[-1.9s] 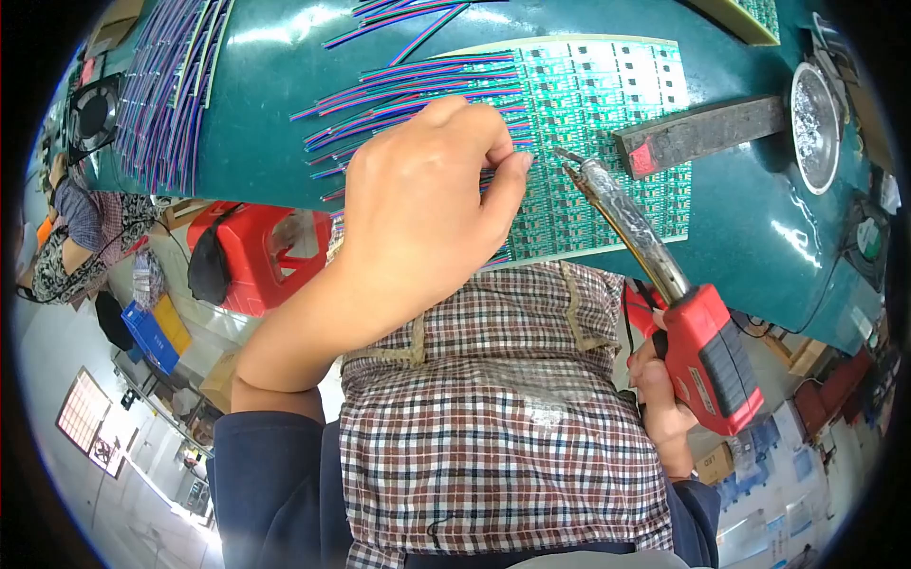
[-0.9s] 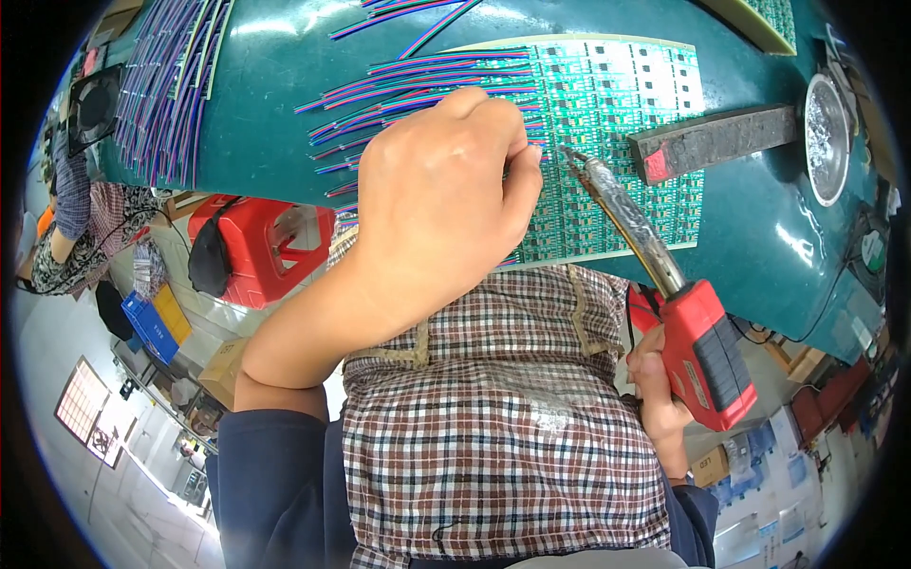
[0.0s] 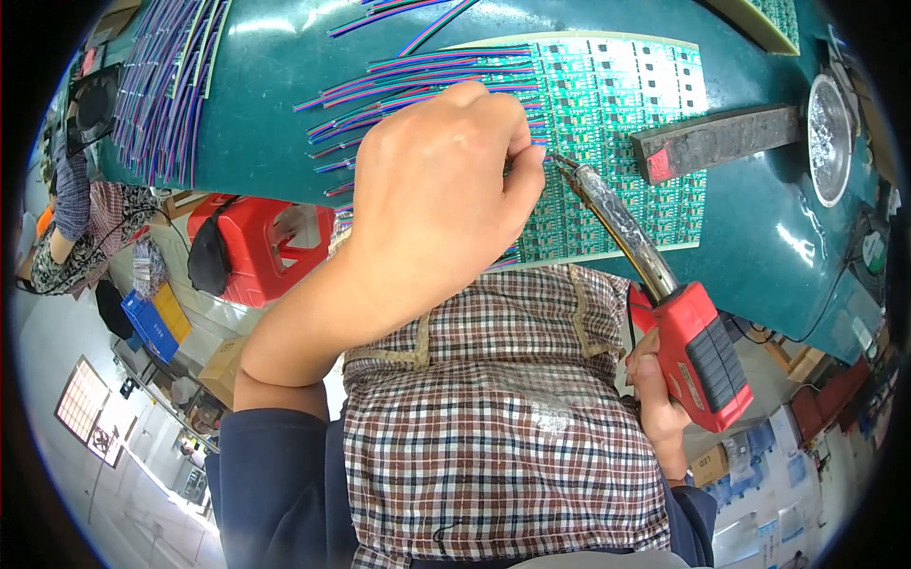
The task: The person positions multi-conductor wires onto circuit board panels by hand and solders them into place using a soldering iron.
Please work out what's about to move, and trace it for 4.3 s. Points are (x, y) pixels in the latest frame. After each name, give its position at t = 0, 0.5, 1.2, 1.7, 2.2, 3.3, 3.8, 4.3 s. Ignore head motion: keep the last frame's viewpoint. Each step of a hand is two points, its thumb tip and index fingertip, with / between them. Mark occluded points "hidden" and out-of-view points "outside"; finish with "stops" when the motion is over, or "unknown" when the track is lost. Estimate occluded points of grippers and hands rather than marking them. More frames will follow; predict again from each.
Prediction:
red soldering gun: (680, 306) (683, 311) (680, 316) (681, 313) (724, 310) (814, 209) (818, 207) (821, 200)
left hand: (525, 147)/(498, 153) (526, 151)/(498, 153) (525, 151)/(496, 152) (528, 151)/(497, 151) (533, 146)/(503, 145) (434, 204)/(422, 163) (340, 54)/(338, 72) (345, 56)/(341, 82)
right hand: (637, 357)/(638, 361) (635, 361)/(636, 359) (636, 363)/(634, 366) (639, 361)/(638, 362) (657, 356)/(656, 349) (798, 222)/(794, 201) (802, 209)/(798, 186) (794, 212)/(786, 198)

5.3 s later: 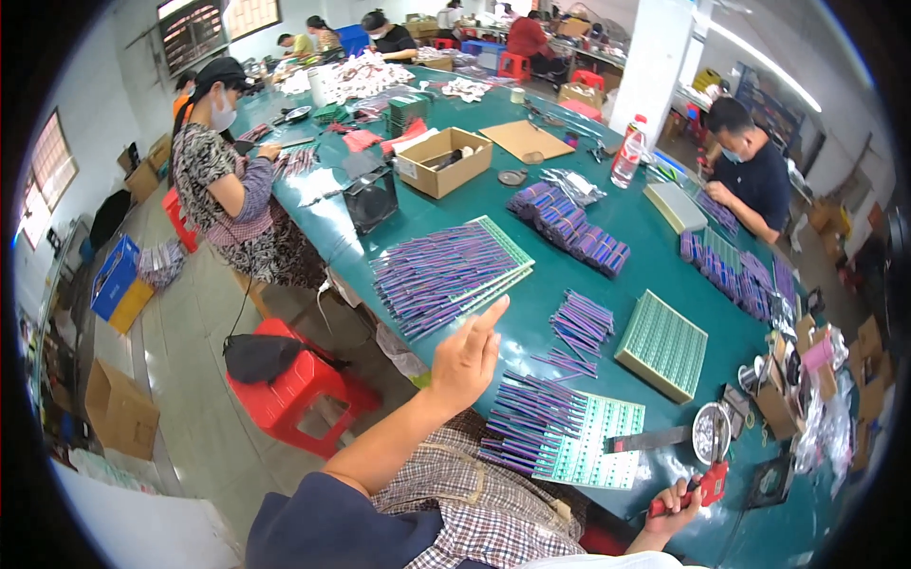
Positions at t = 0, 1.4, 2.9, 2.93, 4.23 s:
left hand: (497, 340)/(504, 310) (525, 476)/(569, 452) (539, 467)/(578, 451) (539, 467)/(579, 451) (561, 374)/(554, 366)

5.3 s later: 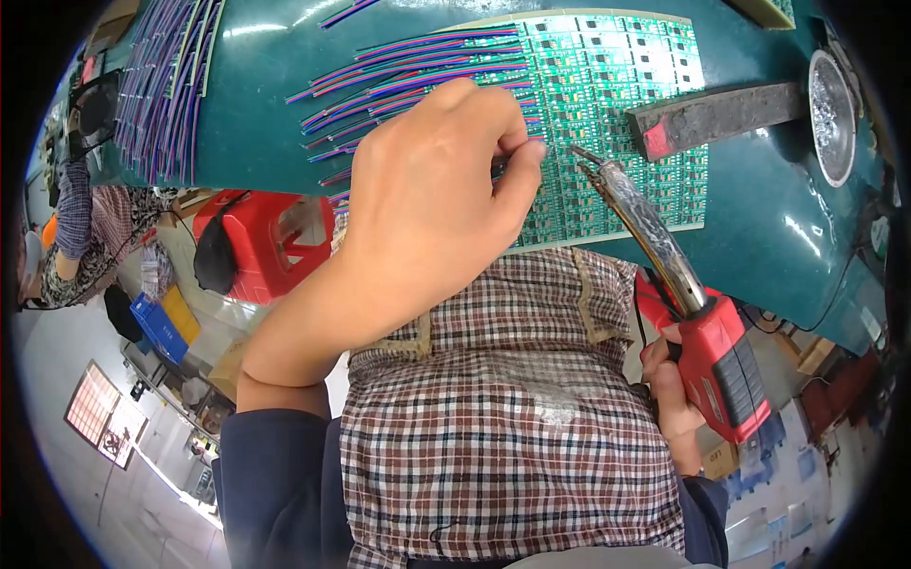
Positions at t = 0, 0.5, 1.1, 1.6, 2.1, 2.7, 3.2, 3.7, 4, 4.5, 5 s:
red soldering gun: (705, 319) (691, 303) (701, 302) (691, 306) (691, 305) (684, 305) (685, 312) (688, 315) (683, 309) (691, 316) (679, 307)
right hand: (646, 370)/(662, 322) (644, 348)/(651, 332) (642, 345)/(650, 346) (639, 353)/(650, 332) (647, 345)/(652, 340) (644, 349)/(643, 351) (640, 353)/(643, 353) (645, 354)/(649, 345) (641, 350)/(644, 349) (643, 355)/(647, 353) (636, 352)/(641, 345)

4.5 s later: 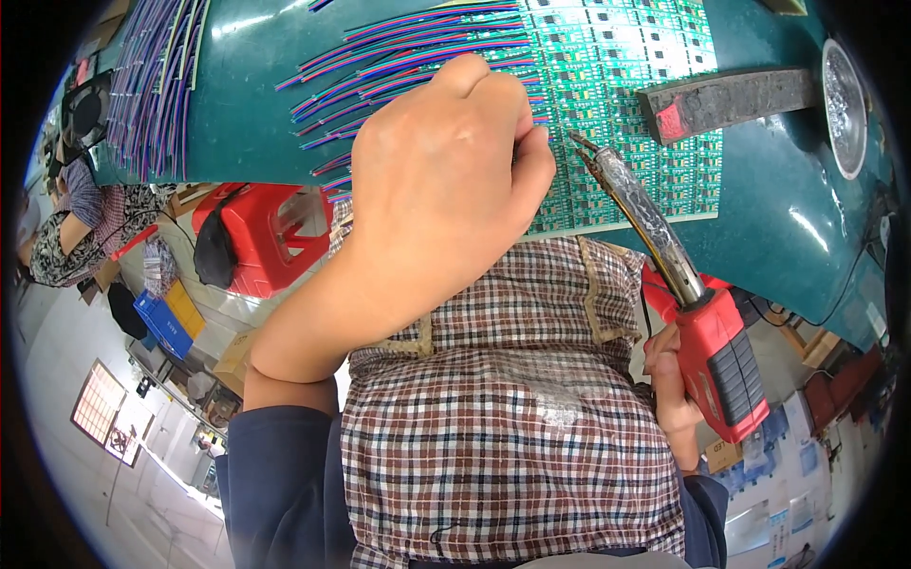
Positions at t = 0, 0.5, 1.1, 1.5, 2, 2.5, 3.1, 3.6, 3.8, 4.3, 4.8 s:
red soldering gun: (703, 312) (692, 302) (717, 311) (711, 308) (717, 311) (701, 314) (690, 298) (695, 305) stops
multicolored ribbon wire: (517, 147) (517, 148) (488, 156) (488, 156) (488, 156) hidden hidden hidden hidden hidden hidden
multicolored ribbon wire: hidden hidden hidden outside outside (500, 169) (507, 168) stops
left hand: (525, 129)/(501, 135) (526, 130)/(502, 136) (503, 67)/(478, 65) outside outside (521, 151)/(499, 158) (524, 142)/(499, 157) stops

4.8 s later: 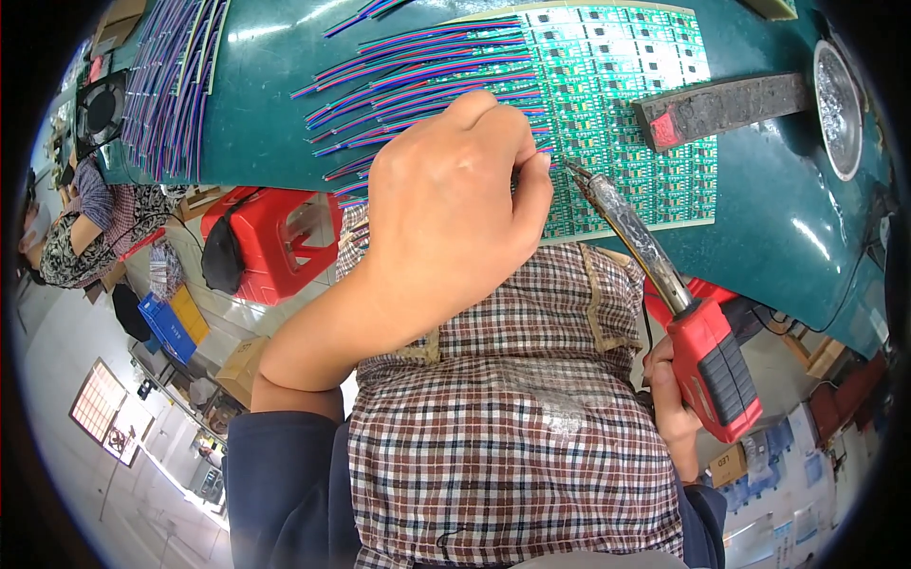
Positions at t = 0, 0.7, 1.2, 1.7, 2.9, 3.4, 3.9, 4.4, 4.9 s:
multicolored ribbon wire: hidden hidden hidden hidden (549, 14) (521, 186) stops
left hand: (533, 154)/(509, 170) (532, 156)/(509, 169) (533, 158)/(508, 170) (535, 158)/(510, 170) (522, 24)/(500, 15) (536, 172)/(512, 180) stops

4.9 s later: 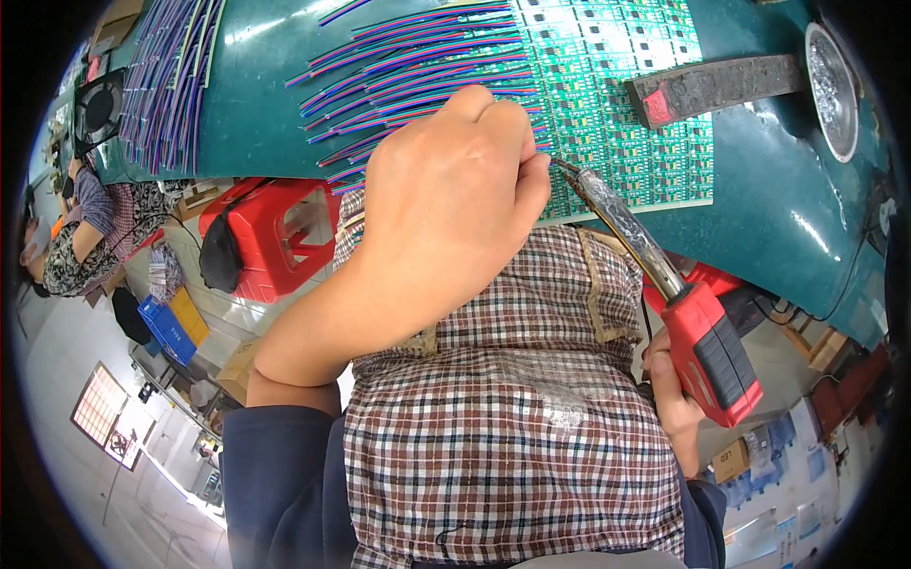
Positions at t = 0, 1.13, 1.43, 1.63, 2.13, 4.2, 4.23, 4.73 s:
red soldering gun: (688, 303) (692, 314) (687, 309) (706, 316) (706, 317) (686, 302) (686, 302) (692, 311)
multicolored ribbon wire: (520, 171) (522, 171) (522, 172) (520, 168) (491, 178) hidden hidden hidden
left hand: (533, 156)/(505, 159) (533, 157)/(509, 160) (535, 159)/(508, 161) (532, 156)/(509, 159) outside (529, 164)/(504, 167) stops

